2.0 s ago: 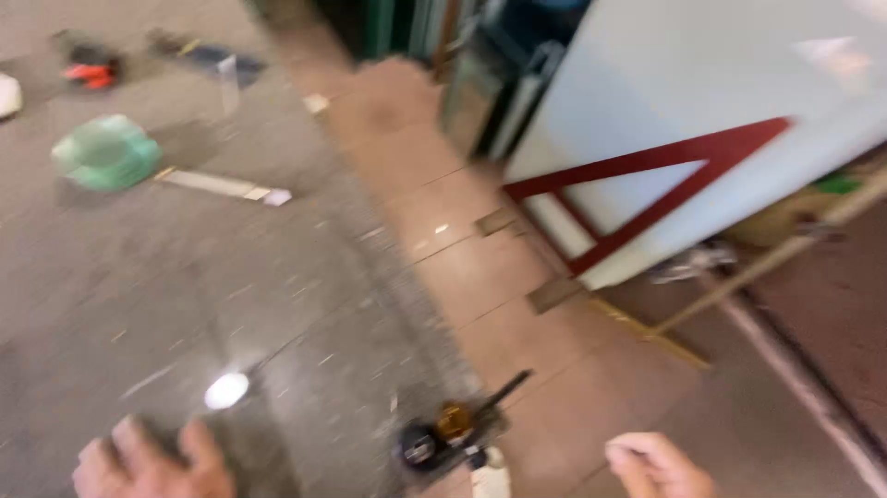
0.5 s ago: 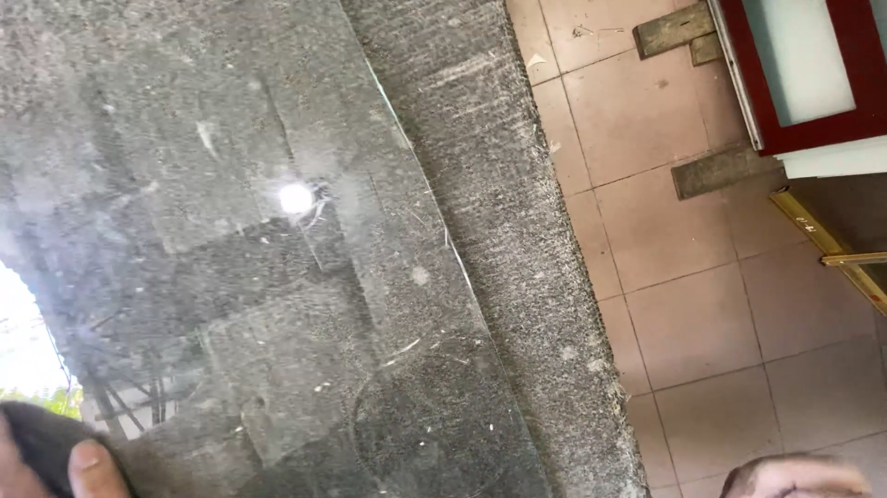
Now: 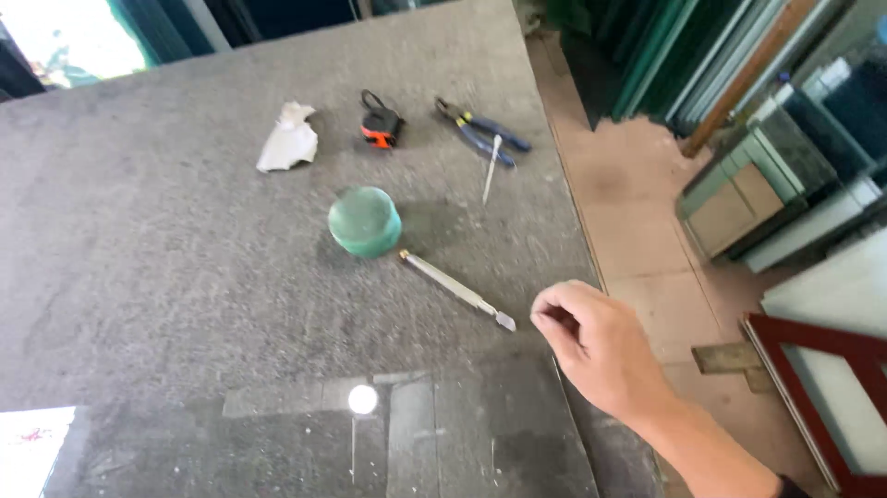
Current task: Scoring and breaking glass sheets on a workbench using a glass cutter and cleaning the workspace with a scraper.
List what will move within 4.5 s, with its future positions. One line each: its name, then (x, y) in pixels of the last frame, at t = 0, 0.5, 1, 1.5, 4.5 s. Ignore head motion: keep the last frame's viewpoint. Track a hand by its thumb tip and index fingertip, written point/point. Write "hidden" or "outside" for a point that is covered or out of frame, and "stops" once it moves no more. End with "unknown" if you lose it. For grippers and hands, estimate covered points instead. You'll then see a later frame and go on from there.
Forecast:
white cotton swab: (491, 169) (496, 168) outside outside hidden
right hand: (544, 315)/(544, 330) (499, 192)/(516, 192) outside outside outside

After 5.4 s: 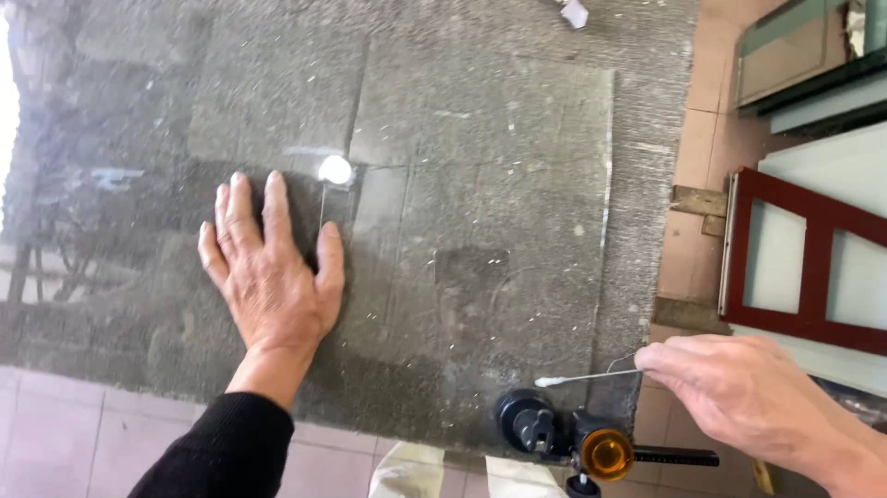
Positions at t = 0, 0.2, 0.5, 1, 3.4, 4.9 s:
white cotton swab: (588, 376) (523, 381) (547, 354) (490, 470) outside outside
black circle glass cutter with amber cup: (582, 440) (582, 440) (582, 440) (582, 440) hidden (500, 444)
left hand: (332, 232)/(274, 180) (331, 232)/(272, 180) (329, 232)/(268, 180) (332, 232)/(274, 177) (346, 251)/(290, 193) (337, 225)/(279, 174)
right hand: (659, 378)/(644, 370) (626, 365)/(624, 378) (656, 385)/(655, 379) outside outside (419, 471)/outside

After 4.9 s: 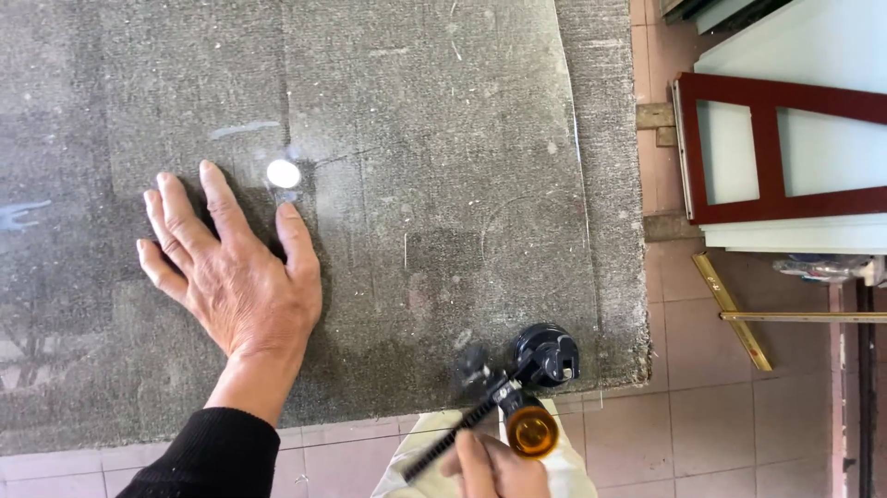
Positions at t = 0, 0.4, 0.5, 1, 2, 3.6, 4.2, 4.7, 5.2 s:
black circle glass cutter with amber cup: (516, 391) (500, 373) (516, 355) (512, 365) (598, 338) hidden outside outside outside
silver pen-style glass cutter: outside outside outside outside outside outside outside outside (555, 422)
left hand: (287, 210)/(205, 168) (280, 211)/(190, 169) (279, 214)/(189, 170) stops
right hand: (443, 440)/(441, 496) (503, 433)/(511, 470) (469, 422)/(486, 436) (443, 380)/(464, 314) (617, 319)/(703, 302) unknown

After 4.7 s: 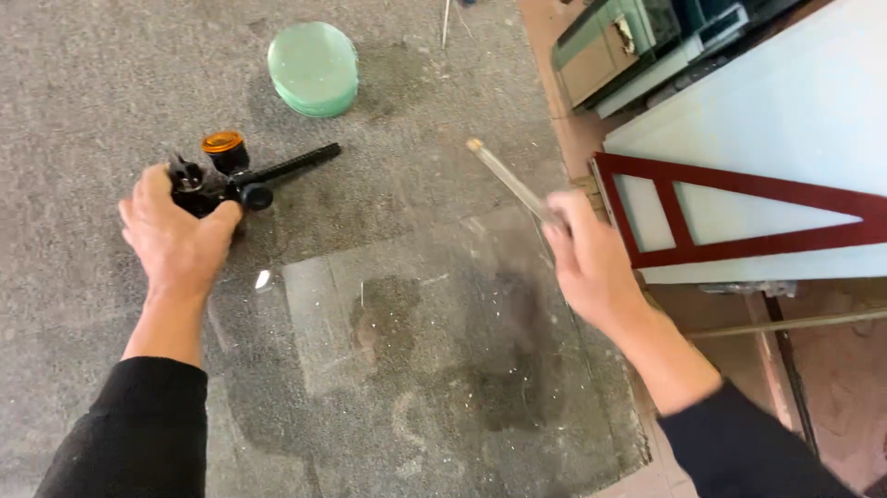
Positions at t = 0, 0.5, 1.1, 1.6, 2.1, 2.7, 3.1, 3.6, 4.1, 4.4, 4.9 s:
black circle glass cutter with amber cup: (229, 183) (257, 205) stops
silver pen-style glass cutter: (517, 187) outside outside outside outside (582, 294) (570, 274) (561, 259) (502, 251) (496, 259) (492, 266)
left hand: (230, 207)/(182, 182) (379, 428)/(316, 401) (396, 440)/(343, 410) (397, 438)/(341, 407) (393, 434)/(335, 403) (308, 370)/(235, 356) (315, 367)/(244, 355) stops
right hand: (547, 229)/(549, 225) outside outside outside outside (537, 270)/(528, 269) (537, 242)/(533, 241) (519, 237)/(518, 240) (489, 227)/(496, 238) (487, 238)/(487, 240) (489, 232)/(494, 240)

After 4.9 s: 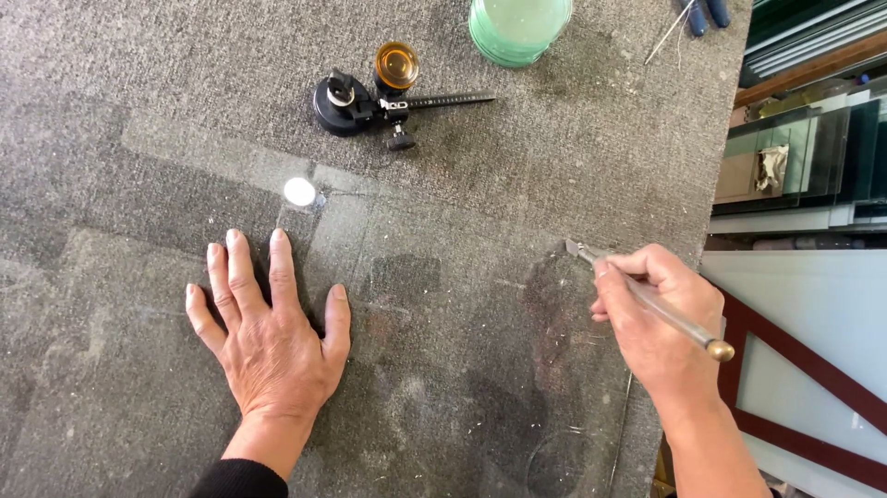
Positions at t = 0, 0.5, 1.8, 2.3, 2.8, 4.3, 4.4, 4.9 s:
silver pen-style glass cutter: (646, 297) (631, 291) (623, 304) (624, 323) (621, 343) (617, 420) (614, 424) (612, 454)
right hand: (602, 266)/(600, 278) (600, 261)/(602, 287) (593, 271)/(602, 301) (592, 289)/(600, 324) (589, 307)/(592, 336) (577, 373)/(582, 405) (577, 378)/(580, 411) (572, 402)/(578, 437)

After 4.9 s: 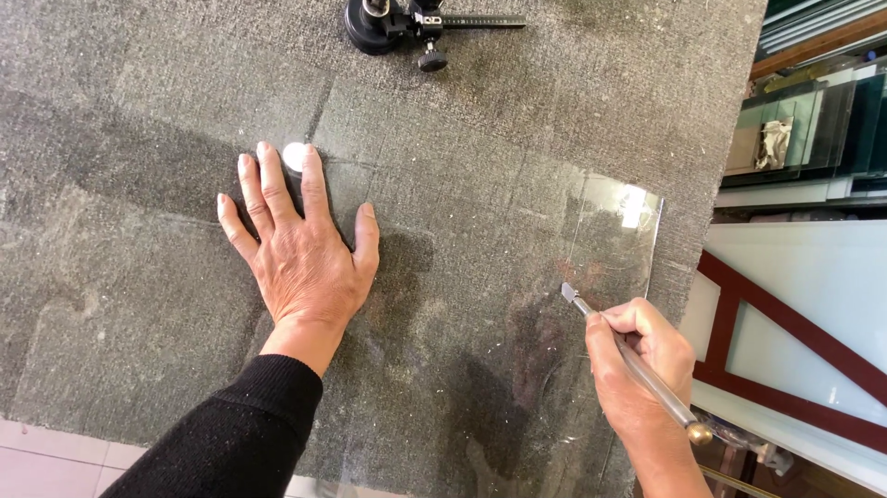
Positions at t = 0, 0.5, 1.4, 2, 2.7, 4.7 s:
silver pen-style glass cutter: (632, 360) (626, 384) (611, 439) (601, 477) outside outside
left hand: (366, 211)/(308, 152) (366, 210)/(308, 153) (366, 213)/(308, 157) (365, 213)/(307, 158) (363, 214)/(307, 162) (403, 452)/(398, 466)
right hand: (593, 316)/(599, 346) (586, 340)/(593, 371) (576, 391)/(584, 427) (568, 421)/(576, 463) (561, 460)/outside outside

